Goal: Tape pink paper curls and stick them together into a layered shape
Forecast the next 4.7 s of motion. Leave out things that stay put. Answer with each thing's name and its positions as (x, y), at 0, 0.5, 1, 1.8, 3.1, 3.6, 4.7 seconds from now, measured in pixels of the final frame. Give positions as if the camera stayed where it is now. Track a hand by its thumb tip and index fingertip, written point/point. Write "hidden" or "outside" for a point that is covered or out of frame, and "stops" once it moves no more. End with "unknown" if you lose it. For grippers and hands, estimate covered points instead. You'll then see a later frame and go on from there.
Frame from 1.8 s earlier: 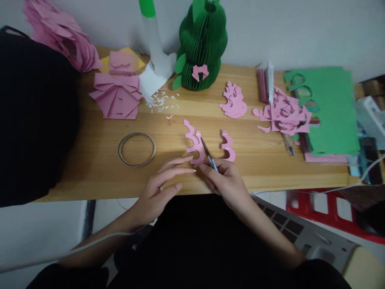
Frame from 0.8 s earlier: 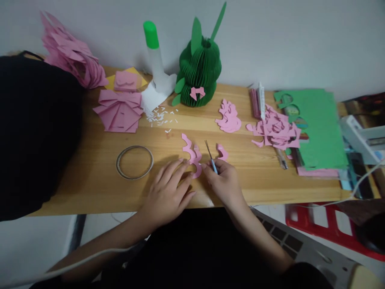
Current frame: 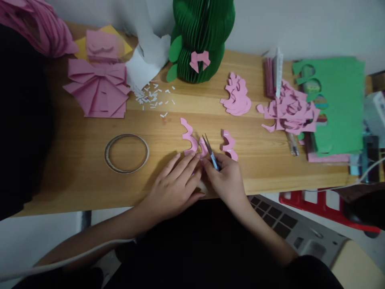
blue-handled thread snips: (212, 155) (209, 154) (208, 154) (221, 158) (297, 224) (290, 215) (291, 212)
thin roll of white tape: (127, 153) (127, 153) (127, 153) (127, 153) (256, 206) (261, 203) (284, 258)
pink paper curl: (203, 149) (202, 151) (202, 154) (205, 159) (226, 176) stops
left hand: (203, 190)/(201, 168) (204, 191)/(201, 168) (209, 187)/(204, 160) (202, 176)/(203, 165) (258, 244)/(291, 217) (254, 236)/(284, 223) (281, 260)/(287, 219)
right hand: (204, 159)/(204, 166) (203, 158)/(205, 168) (203, 159)/(207, 167) (211, 163)/(217, 170) (266, 238)/(265, 235) (262, 231)/(260, 229) (302, 224)/(283, 227)

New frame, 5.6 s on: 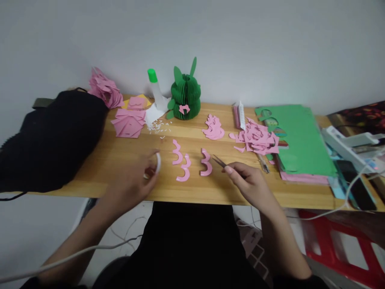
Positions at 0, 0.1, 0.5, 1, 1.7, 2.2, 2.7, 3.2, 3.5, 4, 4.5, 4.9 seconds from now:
blue-handled thread snips: (223, 165) (228, 160) (212, 161) (227, 158) (222, 163) (221, 167) (212, 179) (210, 177) (210, 176) (211, 179) (211, 185) (218, 194)
thin roll of white tape: (154, 165) (134, 158) stops
pink paper curl: (185, 169) (185, 169) (185, 169) (193, 158) (191, 155) stops
small piece of white tape: hidden hidden hidden (200, 166) (207, 169) (207, 175) (202, 164) (204, 166) (204, 167) (204, 169) (203, 176) (191, 196)
left hand: (156, 175)/(161, 156) (140, 168)/(145, 151) (171, 176)/(175, 167) (193, 178)/(203, 171) (203, 173)/(206, 168) (203, 175)/(205, 179) (201, 166)/(201, 169) (201, 168)/(202, 170) (202, 168)/(203, 170) (202, 172)/(201, 173) (208, 178)/(200, 179) (194, 191)/(192, 197)
right hand: (224, 168)/(222, 177) (229, 163)/(227, 174) (207, 165)/(211, 165) (219, 159)/(222, 162) (208, 169)/(209, 172) (207, 175)/(210, 180) (219, 176)/(210, 193) (215, 176)/(210, 194) (215, 176)/(211, 195) (215, 178)/(214, 198) (216, 186)/(215, 208) (221, 196)/(222, 215)

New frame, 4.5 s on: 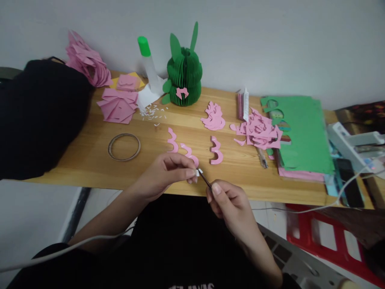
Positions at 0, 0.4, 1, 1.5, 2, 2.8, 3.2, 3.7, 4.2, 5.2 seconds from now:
blue-handled thread snips: (207, 181) (213, 191) (216, 195) (213, 188) (213, 166) (222, 166) (218, 168) (215, 166) (200, 158) (196, 157)
pink paper curl: (190, 153) (190, 153) (190, 153) (190, 153) (190, 153) (193, 157) (192, 151) (188, 149) (185, 147) (184, 158)
small piece of white tape: (198, 173) (183, 196) (198, 183) (198, 177) (197, 169) (210, 167) (207, 164) (206, 162) hidden hidden
left hand: (203, 176)/(194, 175) (186, 191)/(184, 196) (195, 179)/(204, 175) (196, 174)/(202, 167) (197, 170)/(197, 158) (194, 166)/(194, 155) (190, 163)/(194, 156) (188, 159)/(191, 152) (184, 163)/(190, 155) (173, 164)/(170, 152)
right hand: (212, 184)/(208, 205) (216, 194)/(216, 213) (213, 198)/(222, 208) (208, 192)/(217, 198) (204, 171)/(204, 171) (212, 168)/(211, 171) (207, 170)/(206, 169) (206, 169)/(206, 168) (192, 161)/(197, 153) (189, 164)/(199, 150)

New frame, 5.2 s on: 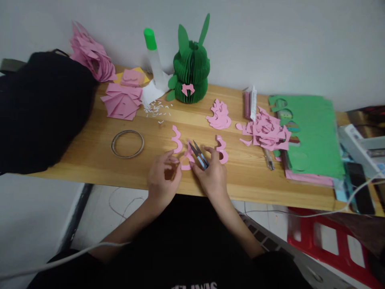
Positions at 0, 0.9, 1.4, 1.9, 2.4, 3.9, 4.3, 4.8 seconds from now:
blue-handled thread snips: (200, 157) (210, 150) (200, 145) (198, 147) (201, 146) (213, 142) (212, 158) (205, 161)
pink paper curl: (188, 157) (188, 149) (186, 149) (186, 148) (187, 148) (190, 151) stops
left hand: (177, 163)/(174, 151) (180, 160)/(188, 139) (180, 161)/(186, 134) (180, 161)/(184, 133) (180, 162)/(186, 135) (186, 168)/(197, 151) (187, 184)/(193, 168) (188, 187)/(193, 170)
right hand: (193, 163)/(203, 150) (199, 152)/(200, 155) (193, 148)/(193, 156) (193, 150)/(194, 155) (193, 149)/(196, 155) (199, 147)/(203, 155) (201, 162)/(205, 169) (198, 164)/(198, 171)

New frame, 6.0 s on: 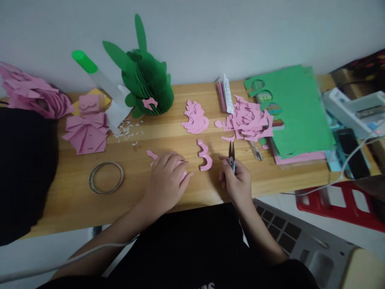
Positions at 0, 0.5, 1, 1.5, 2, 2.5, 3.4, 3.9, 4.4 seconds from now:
blue-handled thread snips: (232, 158) (229, 158) (230, 157) (239, 157) (236, 155) (234, 154) (179, 170) (196, 159) (169, 184)
thin roll of white tape: (106, 177) (106, 177) (106, 177) (106, 177) (106, 177) (106, 177) (107, 179) (119, 179) (154, 201)
pink paper curl: (183, 173) (183, 167) (183, 162) (183, 162) (183, 162) (179, 168) (171, 161) (179, 154) (168, 173)
layered stack of pink paper curls: (205, 156) (202, 152) (209, 158) (218, 164) (214, 163) (200, 156) stops
left hand: (191, 171)/(189, 167) (203, 162)/(199, 165) (204, 165)/(201, 167) (213, 179)/(212, 175) (212, 175)/(206, 176) (186, 177)/(183, 170) (115, 191)/(120, 185) (119, 194)/(125, 191) (150, 222)/(150, 216)
right hand: (223, 159)/(218, 160) (223, 160)/(215, 161) (220, 159)/(220, 166) (215, 167)/(226, 165) (216, 163)/(227, 165) (216, 158)/(225, 162) (174, 174)/(180, 178) (186, 161)/(191, 168) (142, 201)/(165, 202)

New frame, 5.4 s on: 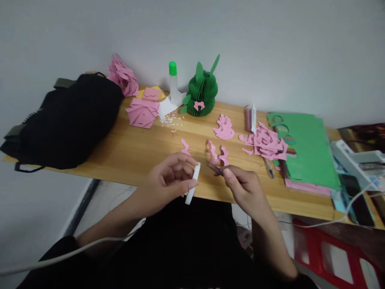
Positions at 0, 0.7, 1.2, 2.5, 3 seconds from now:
blue-handled thread snips: (218, 170) (209, 170) (209, 169) (216, 169) (214, 168)
thin roll of white tape: (192, 183) (192, 175) (192, 176) (196, 176) (197, 176)
left hand: (198, 183)/(197, 170) (198, 178)/(199, 161) (198, 177)/(198, 163) (203, 174)/(203, 162) (204, 175)/(204, 162)
right hand: (222, 169)/(216, 181) (213, 171)/(218, 185) (213, 171)/(217, 182) (222, 167)/(223, 189) (220, 167)/(220, 187)

